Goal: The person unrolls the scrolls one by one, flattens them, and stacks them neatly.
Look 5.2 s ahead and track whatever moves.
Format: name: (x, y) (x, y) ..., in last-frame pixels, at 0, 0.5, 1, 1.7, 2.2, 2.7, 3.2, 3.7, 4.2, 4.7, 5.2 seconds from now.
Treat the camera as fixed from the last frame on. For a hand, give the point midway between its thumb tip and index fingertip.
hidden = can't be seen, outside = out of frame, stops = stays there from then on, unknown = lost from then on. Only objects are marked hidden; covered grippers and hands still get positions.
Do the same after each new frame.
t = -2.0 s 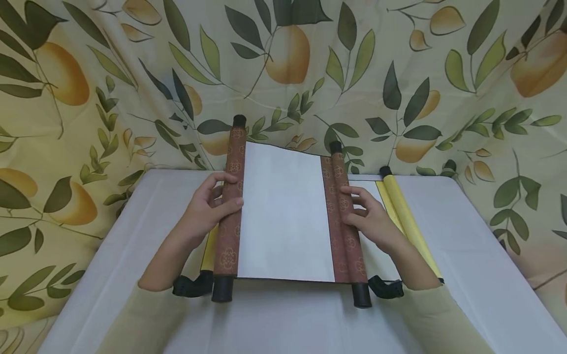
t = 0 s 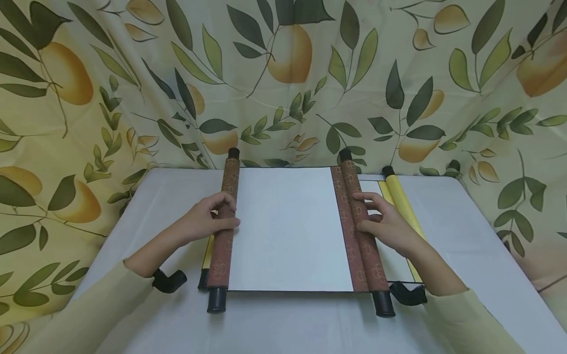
left hand: (247, 216) (243, 213) (239, 213) (237, 211) (235, 214) (234, 212) (232, 213) (227, 214) (226, 216) (223, 214) (218, 214)
right hand: (364, 209) (366, 209) (367, 212) (371, 213) (374, 214) (377, 215) (377, 214) (378, 215) (380, 215) stops

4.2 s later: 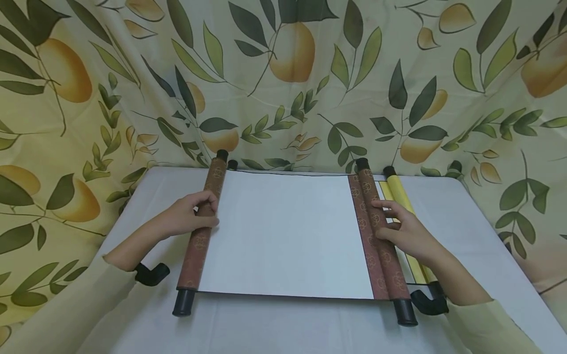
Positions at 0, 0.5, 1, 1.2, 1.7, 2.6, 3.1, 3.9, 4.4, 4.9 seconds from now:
left hand: (227, 216) (224, 214) (219, 214) (219, 216) (218, 221) (214, 218) (215, 215) (205, 212) (204, 215) (196, 211)
right hand: (382, 215) (385, 216) (385, 215) (386, 216) (388, 218) (395, 220) (404, 222) (404, 223) (399, 221) (391, 217)

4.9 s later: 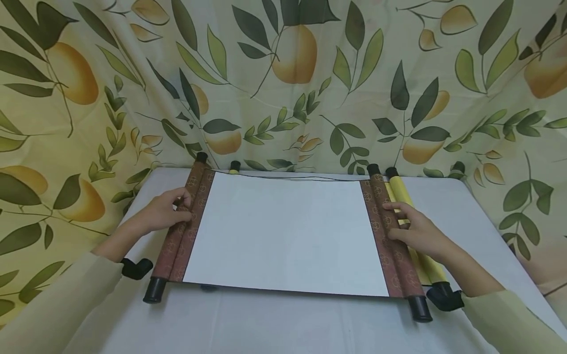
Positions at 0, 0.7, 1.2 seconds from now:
right hand: (394, 218) (381, 214) (376, 217)

